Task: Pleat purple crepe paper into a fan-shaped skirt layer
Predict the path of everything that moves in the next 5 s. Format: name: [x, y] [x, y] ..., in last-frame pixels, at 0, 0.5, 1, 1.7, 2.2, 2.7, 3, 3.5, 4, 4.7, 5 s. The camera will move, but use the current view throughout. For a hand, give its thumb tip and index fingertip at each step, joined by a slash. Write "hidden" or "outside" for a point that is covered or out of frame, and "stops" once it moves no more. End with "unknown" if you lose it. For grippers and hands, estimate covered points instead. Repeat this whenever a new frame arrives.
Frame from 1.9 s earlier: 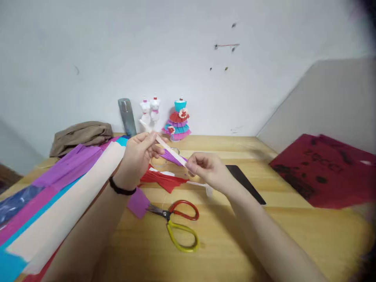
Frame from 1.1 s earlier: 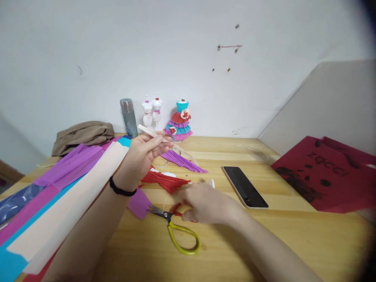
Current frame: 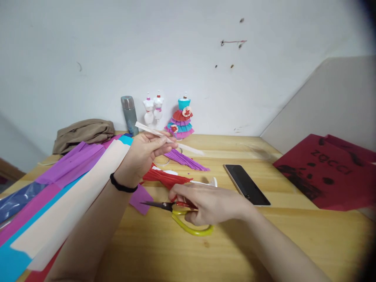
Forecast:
pale pink crepe paper strip: [169, 140] [170, 141] [171, 141] [169, 139] [169, 139] [170, 138] [170, 138] [169, 139] [162, 134] [177, 148] [179, 146]
scissors with red and yellow handles: [176, 209] [230, 159] [220, 156] [197, 162] [198, 162] [198, 162] [198, 163] [202, 162] [201, 173] [210, 159] [214, 157]
left hand: [171, 136]/[171, 137] [176, 138]/[173, 138] [176, 138]/[173, 138] [177, 137]/[174, 135] [176, 137]/[174, 135] [175, 137]/[174, 136] [175, 137]/[174, 136] [172, 134]/[170, 134] [165, 131]/[163, 130] [190, 151]/[191, 155] [183, 143]/[181, 148]
right hand: [190, 216]/[174, 204] [221, 186]/[216, 157] [203, 162]/[203, 151] [182, 173]/[184, 151] [184, 167]/[188, 151] [184, 169]/[187, 151] [185, 169]/[187, 153] [188, 170]/[191, 160] [196, 170]/[185, 163] [191, 162]/[195, 156] [193, 165]/[197, 155]

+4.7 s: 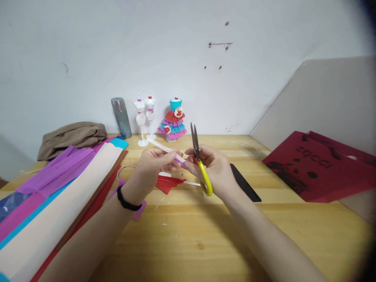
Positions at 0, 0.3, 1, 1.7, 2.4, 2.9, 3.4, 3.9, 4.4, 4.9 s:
pale pink crepe paper strip: [167, 150] [169, 148] [169, 151] [162, 142] [163, 142] [164, 143] [162, 142] [164, 144] [164, 143] [167, 145]
left hand: [180, 152]/[181, 157] [173, 145]/[171, 149] [164, 134]/[166, 146] [163, 136]/[163, 141] [165, 137]/[166, 143] [168, 138]/[169, 145] [166, 138]/[170, 144] [166, 138]/[169, 144] [168, 140]/[168, 146] [173, 144]/[175, 149]
right hand: [182, 164]/[186, 157] [183, 167]/[188, 156] [182, 165]/[186, 157] [189, 166]/[190, 150] [184, 162]/[185, 147] [183, 164]/[184, 150] [184, 163]/[183, 152] [185, 161]/[184, 155] [184, 166]/[183, 150] [189, 157]/[187, 147]

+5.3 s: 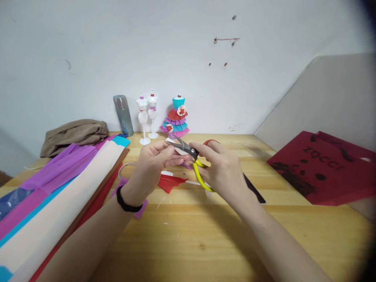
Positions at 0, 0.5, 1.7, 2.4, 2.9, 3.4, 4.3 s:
pale pink crepe paper strip: [176, 148] [172, 144] [177, 150] [177, 150] [176, 147] [162, 139] [185, 188]
scissors with red and yellow handles: [196, 157] [198, 155] [196, 158] [196, 159] [199, 158] [167, 218] [166, 226]
left hand: [181, 145]/[186, 148] [176, 141]/[178, 146] [184, 147]/[187, 150] [184, 148]/[186, 151] [181, 146]/[184, 151] [162, 132]/[159, 140] [189, 177]/[183, 183]
right hand: [189, 158]/[188, 147] [193, 155]/[192, 145] [193, 159]/[188, 151] [191, 160]/[187, 154] [192, 159]/[189, 152] [169, 218]/[169, 215] [182, 166]/[184, 167]

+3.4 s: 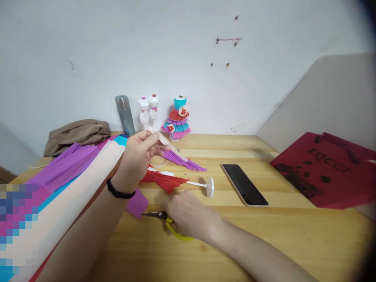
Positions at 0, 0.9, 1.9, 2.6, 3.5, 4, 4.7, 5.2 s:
pale pink crepe paper strip: [163, 139] [186, 188] [185, 182] [184, 180] [199, 158] [198, 159] [195, 163] [191, 163]
left hand: [163, 132]/[160, 140] [190, 177]/[184, 183] [198, 171]/[192, 184] [196, 172]/[190, 183] [194, 168]/[187, 185] [193, 167]/[185, 185] [195, 170]/[185, 183] [190, 172]/[182, 176]
right hand: [170, 218]/[169, 215] [183, 166]/[185, 167] [188, 163]/[194, 167] [187, 163]/[191, 168] [207, 141]/[214, 151] [206, 143]/[210, 151] [203, 147]/[205, 153] [198, 151]/[198, 156]

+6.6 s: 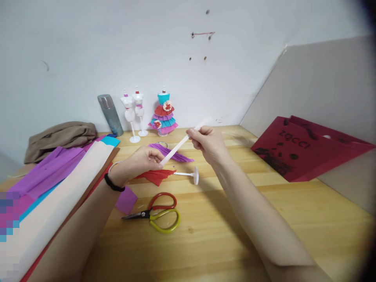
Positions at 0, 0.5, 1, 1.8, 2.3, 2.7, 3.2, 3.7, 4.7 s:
pale pink crepe paper strip: [179, 145] [176, 146] [174, 149] [165, 149] [161, 162] [151, 178] [187, 214] [178, 216] [174, 209]
left hand: [164, 167]/[166, 166] [160, 167]/[157, 168] [153, 169]/[150, 171] [138, 166]/[136, 169] [138, 165]/[134, 172] unknown
right hand: [187, 129]/[192, 137] [190, 125]/[195, 134] [192, 126]/[194, 133] [187, 130]/[188, 134] [177, 145]/[182, 153] [174, 166]/[180, 169] [170, 179]/[173, 186] [159, 185]/[156, 189] [179, 171]/[180, 174]

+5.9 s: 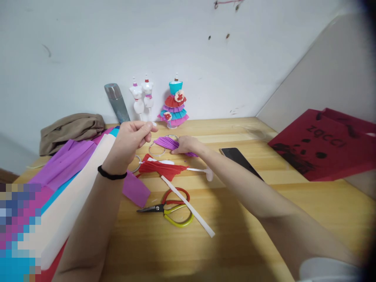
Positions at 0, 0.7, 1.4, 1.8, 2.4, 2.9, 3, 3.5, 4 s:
pleated purple crepe paper: [177, 146] [177, 137] [180, 164] [180, 161] [178, 150] [174, 151] [169, 148] [151, 134] [154, 135]
left hand: [155, 124]/[156, 133] [168, 140]/[169, 142] [177, 163]/[195, 147] unknown
right hand: [171, 153]/[176, 145] [180, 139]/[177, 141] [180, 163]/[175, 165] [178, 154]/[172, 164] [176, 154]/[176, 151] [176, 163]/[175, 161] [178, 167]/[174, 166] [180, 160]/[172, 151] [171, 167]/[159, 155]

